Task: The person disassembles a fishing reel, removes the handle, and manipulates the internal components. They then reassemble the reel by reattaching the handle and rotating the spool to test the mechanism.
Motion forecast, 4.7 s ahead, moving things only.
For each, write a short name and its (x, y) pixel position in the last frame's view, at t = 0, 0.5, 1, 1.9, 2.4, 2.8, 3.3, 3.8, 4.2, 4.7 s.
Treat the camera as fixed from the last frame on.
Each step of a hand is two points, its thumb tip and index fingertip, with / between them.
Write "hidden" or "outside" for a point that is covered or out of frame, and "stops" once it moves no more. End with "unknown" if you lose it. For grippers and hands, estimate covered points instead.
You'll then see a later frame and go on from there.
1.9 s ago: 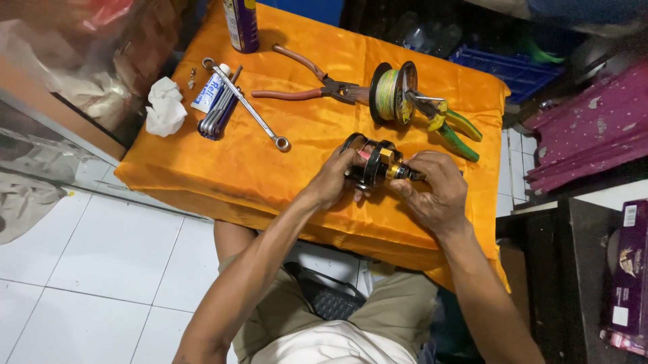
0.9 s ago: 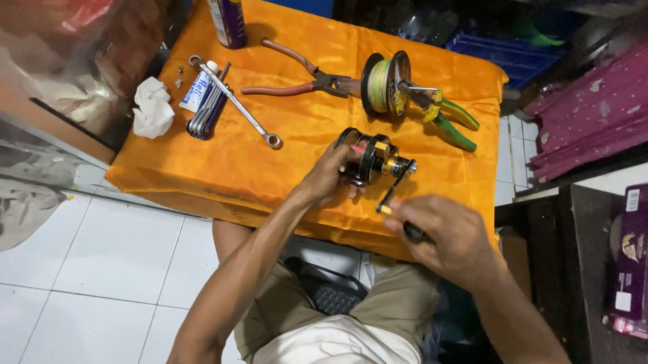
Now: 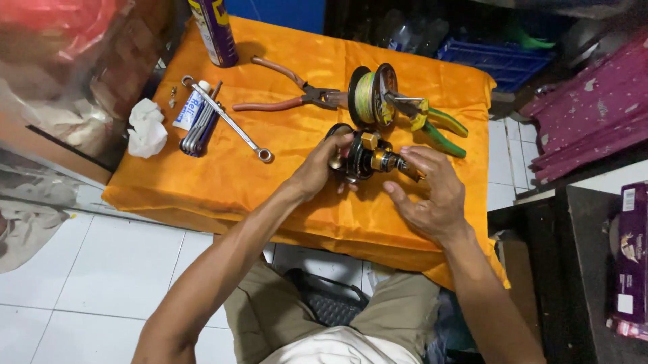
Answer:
black and gold fishing reel: (362, 156) (352, 155) stops
left hand: (352, 138)/(357, 155) (345, 139)/(347, 154) (345, 144)/(350, 153) stops
right hand: (385, 182)/(403, 155) (367, 174)/(383, 152) (368, 179)/(381, 157) (365, 186)/(383, 152) (363, 184)/(387, 144) (368, 182)/(379, 157) (373, 177)/(379, 155) (370, 174)/(386, 155) stops

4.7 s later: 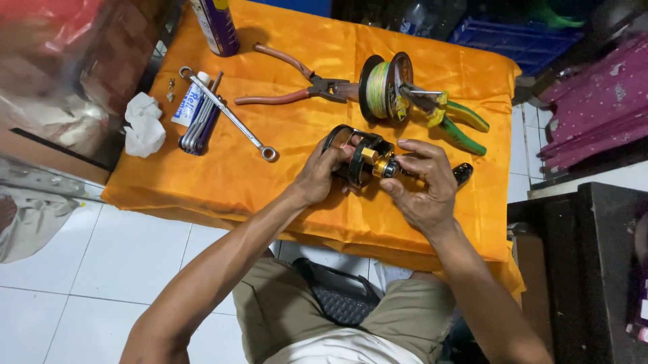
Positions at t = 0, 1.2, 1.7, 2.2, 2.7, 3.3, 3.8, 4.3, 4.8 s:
left hand: (354, 149)/(362, 146) (353, 152)/(361, 150) (344, 143)/(355, 152) (351, 148)/(357, 146) (345, 153)/(354, 147) (348, 154)/(350, 142) (352, 170)/(356, 141) (352, 187)/(368, 132) (365, 168)/(370, 143)
right hand: (384, 179)/(400, 161) (388, 182)/(394, 161) (394, 186)/(428, 142) (383, 219)/(404, 196) (434, 157)/(448, 146) (388, 224)/(400, 213) (398, 219)/(413, 208) (405, 228)/(423, 219) (420, 194)/(445, 180)

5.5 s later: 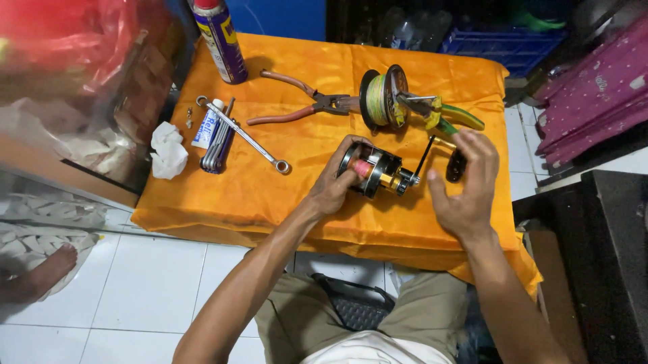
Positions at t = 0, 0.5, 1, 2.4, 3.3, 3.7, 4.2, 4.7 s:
black and gold fishing reel: (376, 170) (378, 176) (381, 182) (378, 194) (378, 185) (372, 176) (366, 167) (368, 169)
left hand: (361, 179)/(374, 149) (374, 162)/(376, 149) (376, 183)/(383, 152) (373, 185)/(373, 167) (373, 177)/(374, 162) (360, 164)/(362, 161) (355, 154)/(360, 163) (365, 156)/(367, 162)
right hand: (432, 169)/(455, 136) (374, 207)/(396, 158) (370, 215)/(396, 157) (392, 218)/(404, 204) (403, 211)/(405, 195) (399, 201)/(402, 181) (394, 184)/(391, 165) (390, 196)/(388, 178)

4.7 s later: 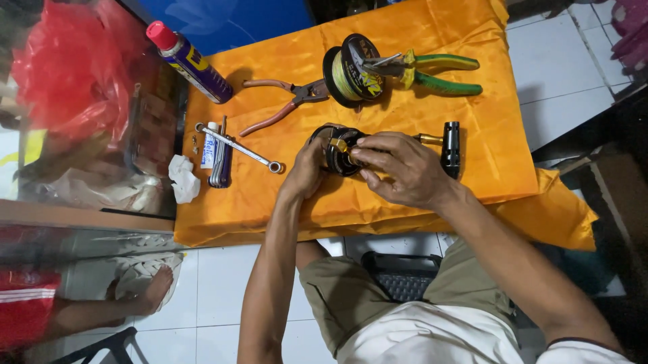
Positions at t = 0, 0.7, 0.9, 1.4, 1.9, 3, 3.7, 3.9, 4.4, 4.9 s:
left hand: (338, 138)/(345, 142) (338, 141)/(343, 137) (333, 146)/(337, 143) (331, 132)/(342, 141) (320, 133)/(331, 143) (310, 133)/(326, 141) (315, 130)/(338, 133) (317, 133)/(336, 128) (321, 135)/(329, 146) (319, 149)/(332, 130)
right hand: (363, 172)/(354, 156) (333, 156)/(341, 124) (340, 147)/(339, 123) (357, 156)/(385, 99) (358, 224)/(348, 210) (359, 167)/(354, 144) (347, 166)/(347, 134) (350, 161)/(347, 137) (353, 159)/(351, 137) (354, 175)/(352, 150)

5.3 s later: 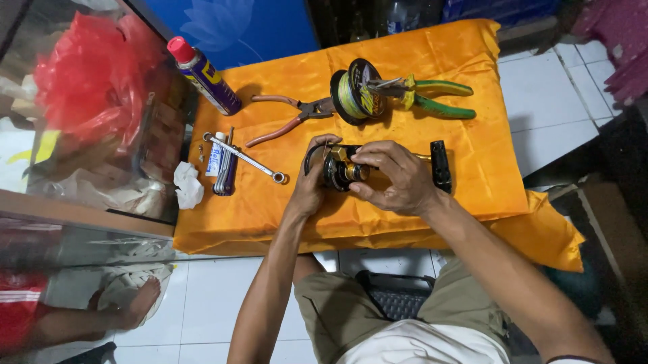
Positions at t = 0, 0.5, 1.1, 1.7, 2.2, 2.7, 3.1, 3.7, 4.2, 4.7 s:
black and gold fishing reel: (339, 167) (343, 174) (340, 178) (342, 175) (333, 178) (335, 177) (338, 179) (354, 190) stops
left hand: (325, 156)/(332, 137) (321, 168)/(343, 143) (328, 167)/(345, 155) (333, 169)/(344, 153) (330, 168)/(345, 158) (331, 165)/(344, 158) (333, 171)/(345, 157) (352, 191)/(352, 170) (352, 202)/(344, 175) (356, 217)/(344, 177)
right hand: (353, 185)/(355, 160) (356, 188)/(358, 157) (328, 206)/(333, 167) (328, 205)/(327, 163) (314, 213)/(326, 196) (313, 205)/(324, 188) (322, 210)/(329, 188) (344, 220)/(355, 200) (351, 206)/(350, 184) (355, 201)/(364, 175)

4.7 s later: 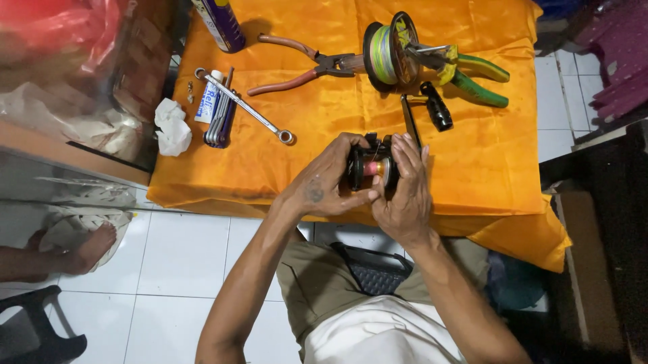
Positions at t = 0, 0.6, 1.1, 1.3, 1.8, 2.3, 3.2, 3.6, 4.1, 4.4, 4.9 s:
black and gold fishing reel: (373, 167) (373, 166) (371, 166) (372, 165) (382, 151) (382, 139) (390, 149) (391, 149) stops
left hand: (375, 194)/(367, 148) (370, 185)/(369, 144) (364, 170)/(363, 136) (363, 164)/(364, 129) (370, 134)/(366, 156) (373, 118)/(369, 125) (386, 152)/(377, 120) (388, 153)/(377, 123) (389, 167)/(379, 120) (385, 158)/(377, 120) (387, 153)/(379, 118)
right hand: (375, 176)/(392, 149) (371, 176)/(387, 148) (363, 188)/(383, 151) (368, 183)/(381, 148) (383, 158)/(395, 92) (381, 119)/(393, 97) (402, 147)/(400, 109) (401, 155)/(399, 115) (398, 158)/(404, 123) (400, 164)/(405, 125) (402, 156)/(407, 126)

